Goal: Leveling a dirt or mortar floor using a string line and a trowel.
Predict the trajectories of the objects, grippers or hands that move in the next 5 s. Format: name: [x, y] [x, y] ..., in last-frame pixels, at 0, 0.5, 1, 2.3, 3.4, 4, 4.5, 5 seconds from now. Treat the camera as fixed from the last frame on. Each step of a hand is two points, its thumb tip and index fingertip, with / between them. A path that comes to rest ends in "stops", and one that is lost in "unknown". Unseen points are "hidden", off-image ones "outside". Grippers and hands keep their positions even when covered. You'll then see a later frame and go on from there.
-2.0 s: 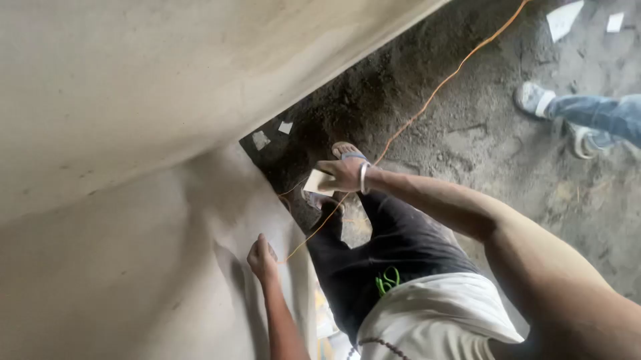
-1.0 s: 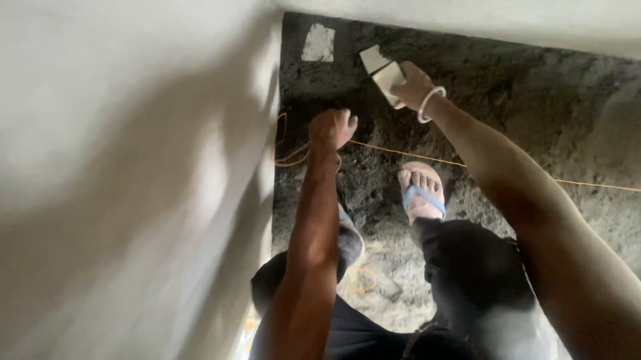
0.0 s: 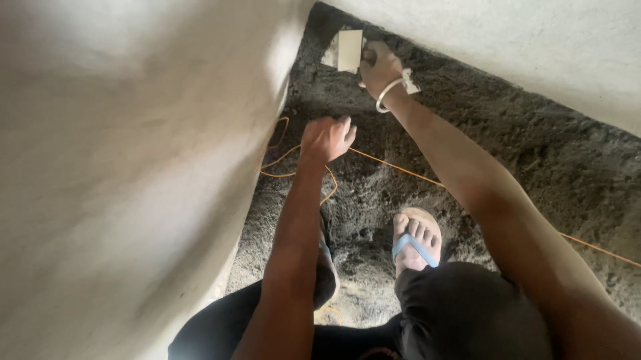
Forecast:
cream tile piece with ribbed back: [350, 51] [373, 61] [371, 57] [357, 57] [375, 69] hidden hidden hidden
orange string line: [399, 168] [412, 123] [385, 187] [431, 190] [434, 192] [440, 191] [442, 189] [444, 186]
left hand: [353, 127]/[342, 126] [357, 62]/[356, 86] [349, 54]/[327, 44] [339, 52]/[324, 39] [355, 57]/[336, 47] [373, 60]/[354, 46] unknown
right hand: [359, 65]/[364, 49] [430, 127]/[432, 145] [397, 195]/[401, 205] [445, 196]/[457, 211] [446, 198]/[461, 215] [454, 197]/[466, 214] [458, 194]/[466, 215] [458, 190]/[470, 210]

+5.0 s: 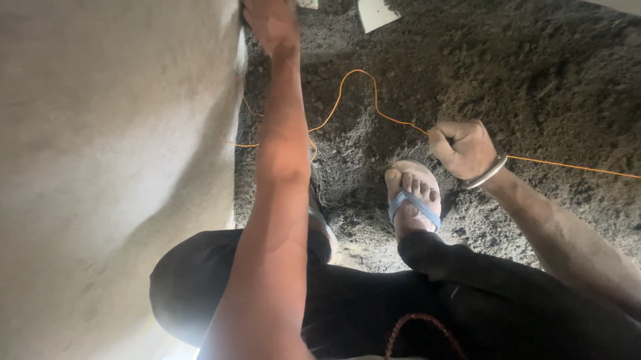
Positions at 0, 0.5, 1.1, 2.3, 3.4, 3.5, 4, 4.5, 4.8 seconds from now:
orange string line: [419, 129] [418, 131] [418, 129] [456, 114] [543, 149] [540, 145] [518, 126] [421, 23] [430, 11]
left hand: outside [398, 13]/outside outside [485, 65]/[463, 111] outside [454, 12]/[460, 12] [353, 30]/[367, 29] outside/[309, 6] outside
right hand: [434, 131]/[450, 152] [431, 132]/[445, 152] [432, 131]/[449, 151] [472, 115]/[476, 142] [451, 88]/[441, 115] [446, 87]/[444, 112] [439, 72]/[434, 86] [426, 74]/[434, 48] [410, 157]/[414, 140]

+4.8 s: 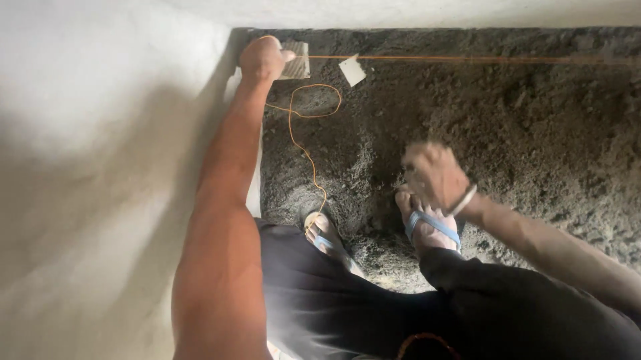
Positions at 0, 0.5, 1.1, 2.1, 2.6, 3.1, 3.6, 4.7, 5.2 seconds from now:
orange string line: [401, 58] [425, 64] [499, 72] [491, 69] [488, 66] [479, 68] [478, 65] [429, 42] [408, 45]
left hand: [293, 55]/[277, 55] [290, 56]/[276, 56] [288, 60]/[273, 60] [282, 60]/[265, 58] [286, 57]/[267, 54] [284, 59]/[266, 58] [282, 49]/[278, 52] [291, 36]/[292, 39] [282, 42]/[284, 42]
right hand: [405, 176]/[404, 160] [424, 232]/[421, 225] [427, 247]/[432, 237] [419, 240]/[428, 236] [423, 241]/[426, 234] [424, 245]/[425, 235] [424, 243]/[426, 235] [310, 60]/[317, 62] [303, 60]/[292, 40]

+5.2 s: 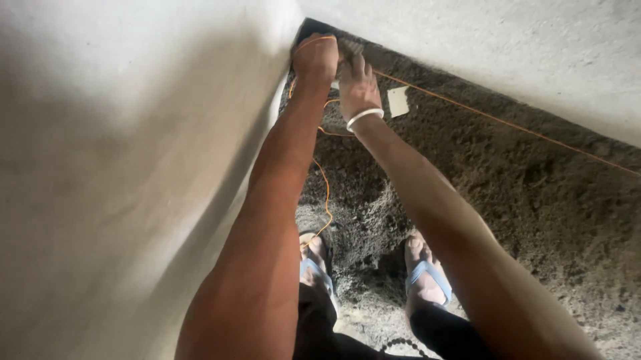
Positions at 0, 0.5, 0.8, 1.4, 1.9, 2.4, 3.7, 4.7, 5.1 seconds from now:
orange string line: [456, 103] [461, 100] [470, 105] [479, 105] [515, 125] [518, 124] [511, 119] stops
left hand: [327, 49]/[328, 49] [335, 49]/[328, 46] [324, 45]/[324, 48] [331, 50]/[326, 53] [323, 48]/[315, 54] [328, 60]/[321, 60] [342, 57]/[330, 58] stops
right hand: [349, 79]/[345, 54] [335, 90]/[339, 58] [342, 81]/[346, 57] [342, 89]/[347, 69] [338, 107]/[336, 87] [343, 103]/[348, 72] [345, 101]/[348, 71] [346, 106]/[346, 84] [347, 107]/[348, 86]

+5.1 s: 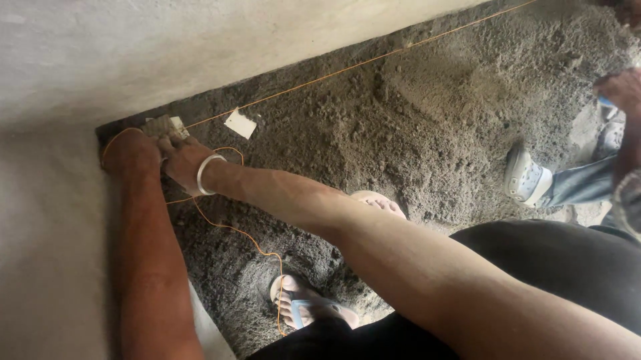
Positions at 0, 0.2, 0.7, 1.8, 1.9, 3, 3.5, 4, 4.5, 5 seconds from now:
orange string line: [320, 79] [321, 80] [320, 79] [317, 80] [316, 79] [310, 83] [287, 98] [272, 98] [275, 94] [263, 102]
right hand: [184, 180]/[170, 164] [187, 183]/[168, 161] [185, 182]/[168, 161] [184, 179]/[167, 158] [184, 179]/[167, 156] [184, 183]/[167, 158] [186, 186]/[169, 166] [196, 179]/[179, 161] [193, 181]/[172, 159] [196, 186]/[173, 159]

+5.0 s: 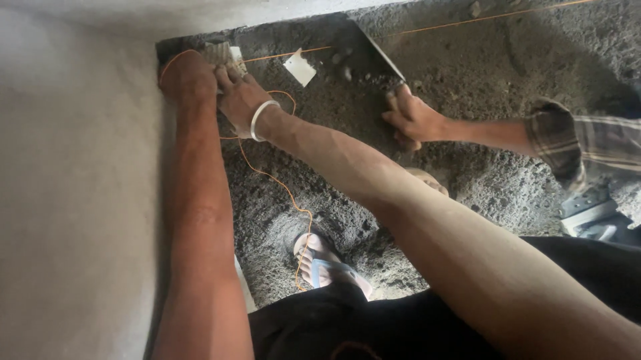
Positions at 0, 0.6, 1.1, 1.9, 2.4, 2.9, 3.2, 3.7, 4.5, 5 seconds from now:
orange string line: [320, 49] [344, 43] [360, 39] [360, 40] [359, 40] [377, 38] stops
left hand: [212, 66]/[200, 72] [204, 66]/[196, 69] [201, 65]/[199, 72] [201, 67]/[195, 72] [200, 68]/[192, 74] [198, 72]/[191, 75] [202, 74]/[190, 76] [199, 79]/[193, 77] [198, 77]/[192, 77] [202, 73]/[192, 76]
right hand: [239, 126]/[221, 93] [239, 129]/[218, 93] [239, 126]/[226, 94] [238, 121]/[225, 97] [236, 123]/[220, 96] [235, 124]/[222, 96] [238, 125]/[225, 98] [235, 121]/[220, 96] [236, 121]/[222, 101] [235, 119]/[226, 105]

